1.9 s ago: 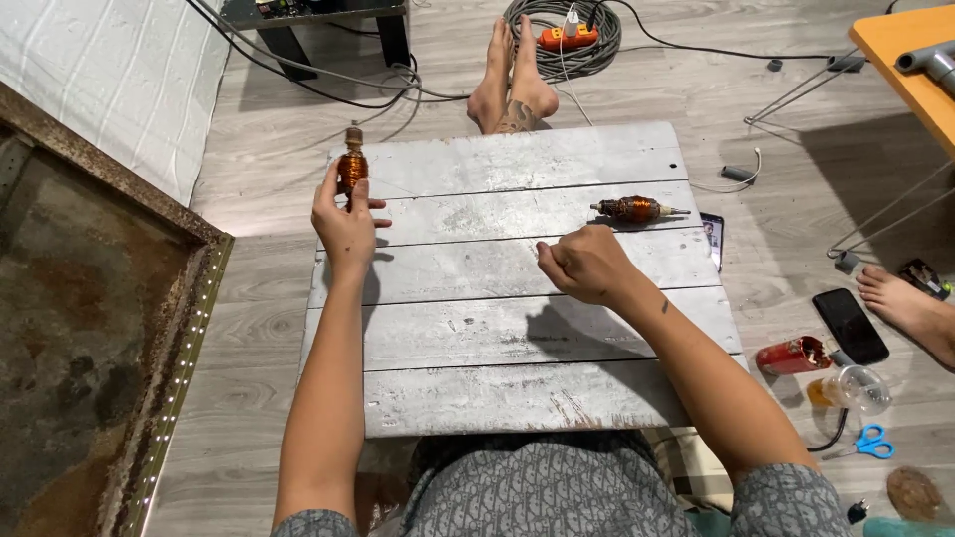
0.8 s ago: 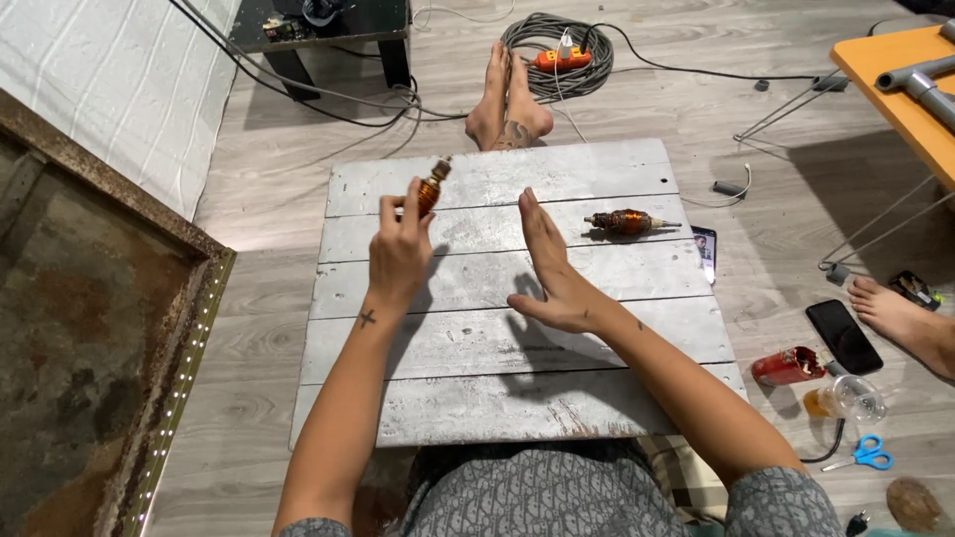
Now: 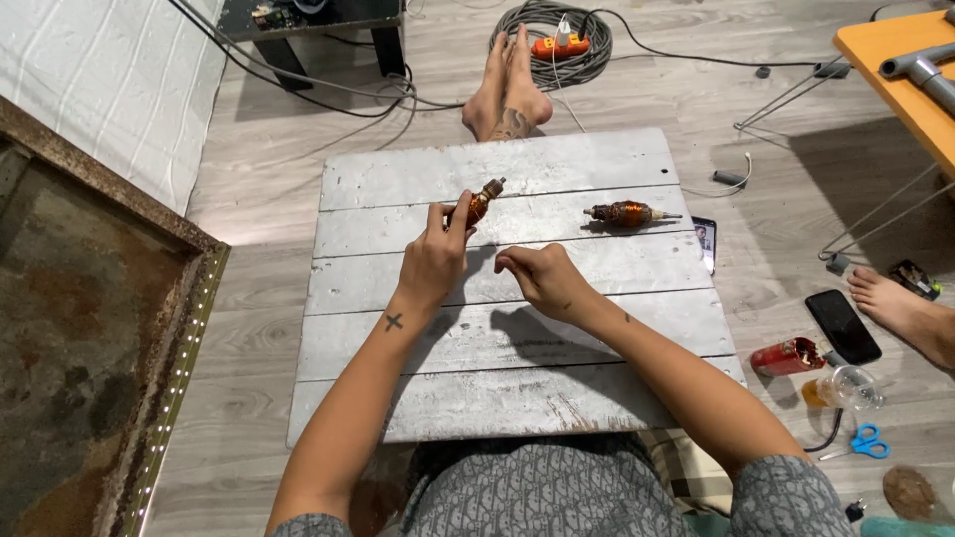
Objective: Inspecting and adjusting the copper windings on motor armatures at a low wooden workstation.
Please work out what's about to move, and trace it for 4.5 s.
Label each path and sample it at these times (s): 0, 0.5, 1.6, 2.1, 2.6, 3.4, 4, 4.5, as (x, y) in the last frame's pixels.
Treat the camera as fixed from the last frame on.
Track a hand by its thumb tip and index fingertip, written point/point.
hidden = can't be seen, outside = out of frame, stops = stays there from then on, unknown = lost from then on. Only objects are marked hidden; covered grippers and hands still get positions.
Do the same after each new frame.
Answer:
copper-wound motor armature: (472, 212) (458, 204) (486, 263) (501, 275) (469, 226) (474, 228) (499, 314) (482, 243)
left hand: (471, 226)/(466, 189) (457, 221)/(450, 186) (482, 276)/(501, 243) (494, 288)/(487, 268) (463, 238)/(460, 216) (469, 240)/(465, 213) (489, 317)/(499, 301) (478, 253)/(479, 225)
right hand: (501, 257)/(497, 269) (498, 280)/(495, 289) (526, 250)/(559, 279) (504, 268)/(528, 275) (512, 256)/(504, 256) (503, 266)/(502, 268) (521, 260)/(509, 262) (507, 283)/(502, 281)

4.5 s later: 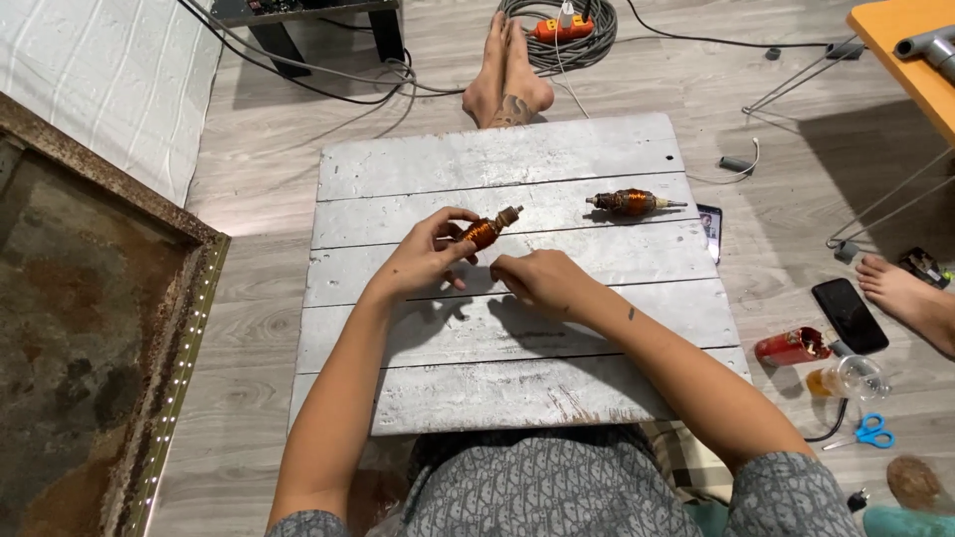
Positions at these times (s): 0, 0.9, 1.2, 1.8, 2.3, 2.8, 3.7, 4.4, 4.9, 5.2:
copper-wound motor armature: (480, 234) (488, 304) (490, 250) (493, 303) (491, 254) (488, 263) (489, 294) (479, 252) (501, 282) (485, 241)
left hand: (476, 245)/(477, 216) (477, 304)/(491, 288) (488, 259)/(483, 230) (486, 307)/(496, 288) (486, 264)/(486, 239) (480, 267)/(492, 243) (480, 298)/(484, 282) (469, 256)/(468, 243) (486, 281)/(482, 277) (474, 243)/(468, 233)
right hand: (506, 275)/(501, 273) (524, 255)/(509, 255) (510, 272)/(498, 267) (522, 259)/(520, 258) (505, 270)/(506, 271) (523, 267)/(524, 275) (520, 278)/(502, 264) (502, 276)/(496, 279) (512, 268)/(513, 271) (503, 284)/(506, 289)

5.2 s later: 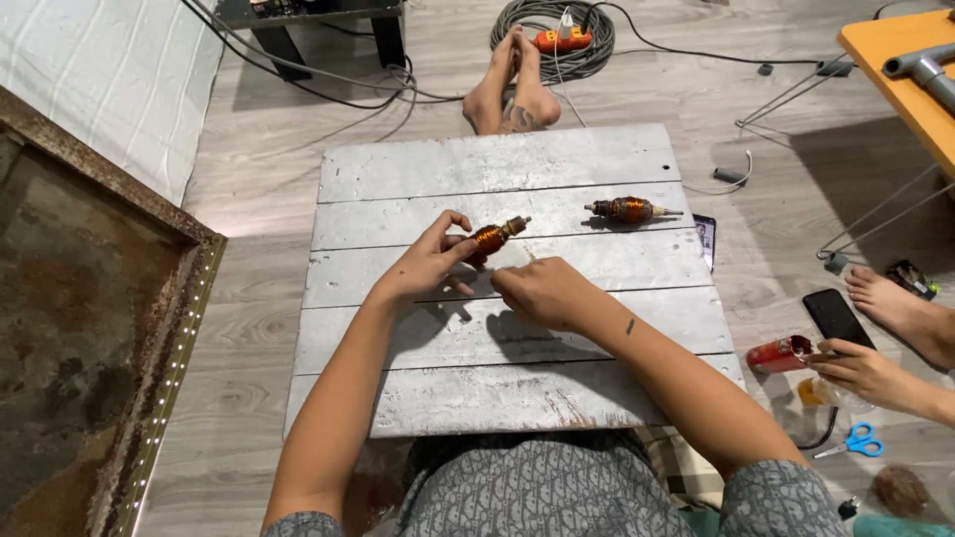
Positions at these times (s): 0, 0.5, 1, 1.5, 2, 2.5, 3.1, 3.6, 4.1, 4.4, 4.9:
copper-wound motor armature: (488, 240) (504, 305) (489, 234) (503, 291) (493, 242) (493, 248) (500, 267) (491, 234) (499, 222) stops
left hand: (477, 241)/(471, 231) (492, 299)/(497, 276) (479, 239)/(480, 215) (490, 290)/(501, 260) (487, 255)/(490, 235) (482, 249)/(499, 224) (498, 274)/(500, 262) (490, 248)/(489, 230) (497, 230)/(502, 214) (498, 235)/(504, 216) (505, 230)/(504, 223)
right hand: (505, 283)/(507, 288) (527, 261)/(521, 256) (510, 270)/(506, 274) (523, 249)/(523, 257) (505, 261)/(504, 266) (514, 264)/(519, 269) (522, 251)/(529, 258) (502, 252)/(505, 254) (505, 237)/(509, 241) (512, 229)/(513, 242) (539, 237)/(535, 230)

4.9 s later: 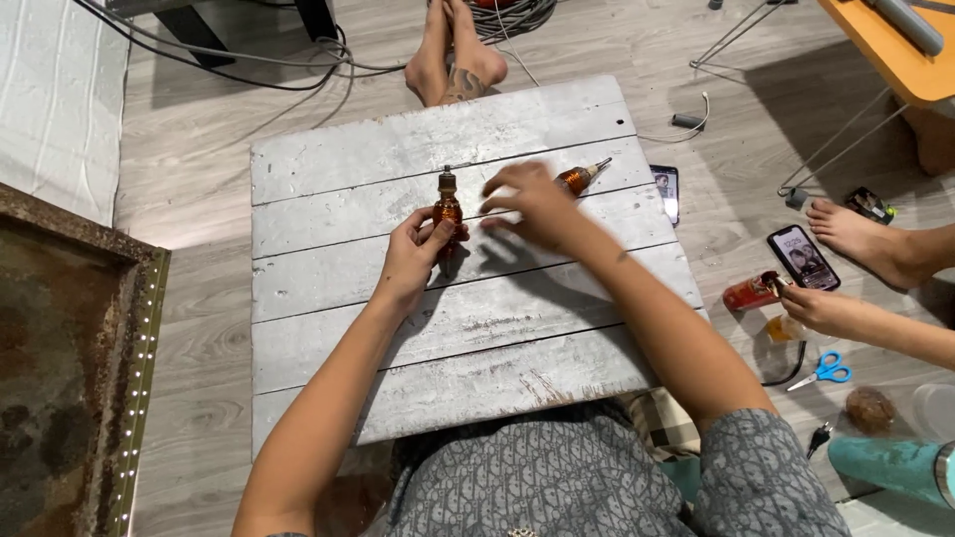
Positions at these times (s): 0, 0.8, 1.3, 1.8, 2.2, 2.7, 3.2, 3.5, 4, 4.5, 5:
copper-wound motor armature: (448, 213) (433, 214) (367, 190) (340, 185) (324, 180) (321, 179) (281, 179) (291, 177) (301, 183) (224, 179) (192, 191)
copper-wound motor armature with white shaft sleeve: (573, 180) (566, 185) (524, 226) (520, 226) (538, 183) (546, 152) (545, 193) (543, 183) (543, 179) (547, 175) (561, 180)
left hand: (450, 220)/(451, 212) (438, 216)/(445, 214) (382, 194)/(374, 178) (348, 186)/(350, 175) (332, 180)/(340, 180) (332, 183)/(336, 177) (289, 176)/(298, 180) (305, 175)/(284, 160) (332, 190)/(285, 157) (262, 186)/(207, 150) (215, 192)/(184, 175)
right hand: (489, 222)/(483, 215) (568, 207)/(555, 175) (543, 241)/(518, 216) (530, 243)/(513, 213) (530, 203)/(529, 170) (536, 165)/(550, 136) (548, 216)/(539, 177) (553, 198)/(544, 162) (548, 192)/(540, 157) (550, 192)/(542, 158) (573, 207)/(561, 163)

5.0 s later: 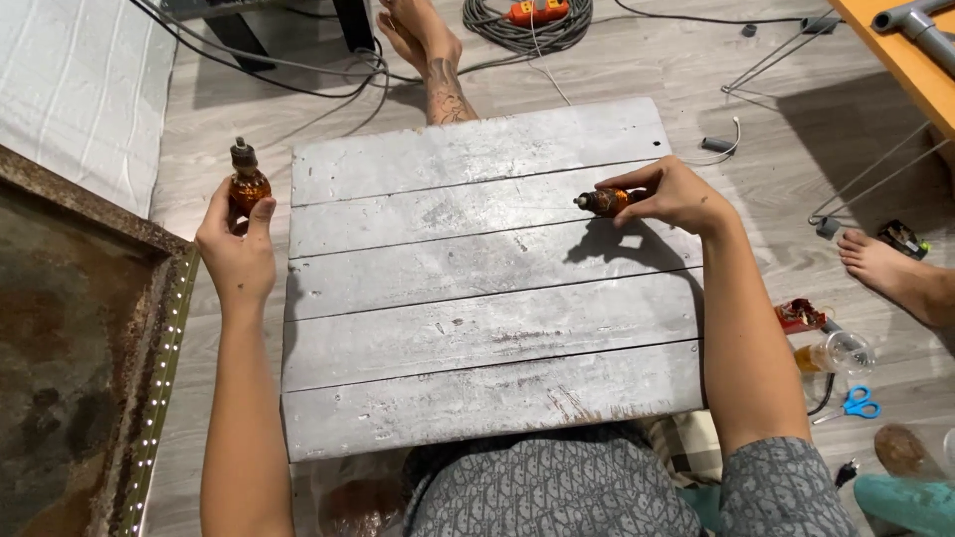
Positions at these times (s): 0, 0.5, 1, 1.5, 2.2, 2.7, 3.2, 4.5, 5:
copper-wound motor armature: (248, 189) (247, 191) (173, 170) (72, 180) (103, 239) (267, 229) (394, 240) (510, 292) (487, 266)
copper-wound motor armature with white shaft sleeve: (613, 201) (613, 163) (649, 205) (659, 177) (640, 174) (637, 176) (640, 178) (649, 176) (649, 176)
left hand: (270, 191)/(242, 173) (268, 192)/(247, 173) (197, 166)/(187, 161) (82, 180)/(101, 185) (112, 231)/(120, 230) (286, 233)/(277, 202) (408, 259)/(400, 219) (511, 308)/(500, 279) (495, 280)/(476, 253)
right hand: (613, 228)/(603, 183) (613, 181)/(607, 151) (651, 228)/(642, 192) (650, 194)/(653, 166) (633, 184)/(649, 160) (626, 188)/(641, 160) (614, 168)/(623, 131) (525, 261)/(527, 266) (504, 273)/(506, 279)

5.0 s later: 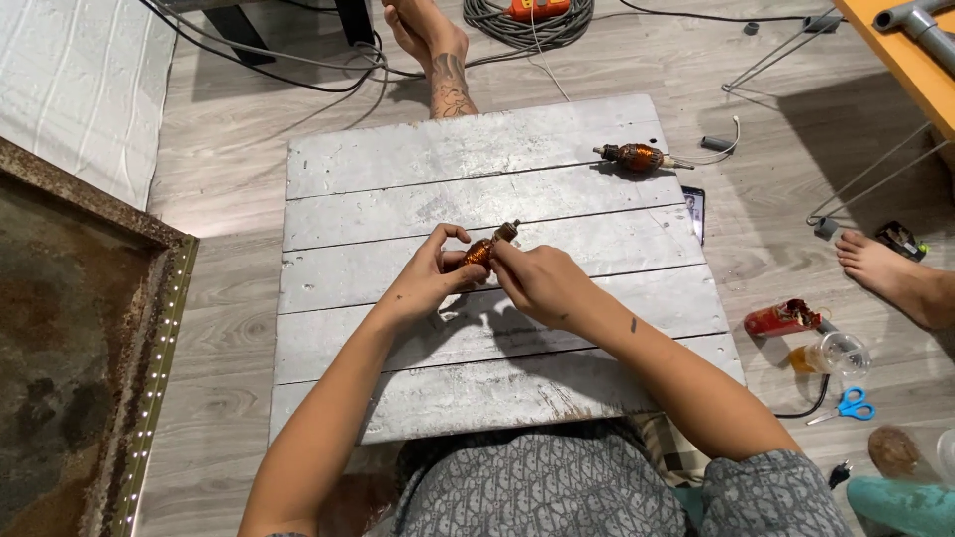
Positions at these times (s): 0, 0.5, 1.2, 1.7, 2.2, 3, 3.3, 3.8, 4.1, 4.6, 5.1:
copper-wound motor armature: (479, 255) (465, 238) (493, 285) (465, 251) (494, 293) (466, 243) (466, 244) (463, 249) (465, 254) (489, 300) (496, 281)
left hand: (487, 269)/(469, 243) (463, 245)/(453, 226) (494, 287)/(491, 275) (451, 242)/(458, 240) (493, 286)/(488, 280) (453, 236)/(477, 233) (453, 236)/(482, 238) (447, 245)/(487, 239) (451, 250)/(487, 246) (482, 309)/(493, 292) (506, 291)/(500, 289)
right hand: (496, 262)/(499, 268) (492, 267)/(486, 274) (514, 246)/(510, 252) (495, 273)/(489, 270) (505, 243)/(507, 246) (491, 255)/(488, 261) (495, 252)/(493, 260) (492, 250)/(496, 261) (490, 255)/(497, 265) (500, 253)/(510, 252) (496, 257)/(504, 254)

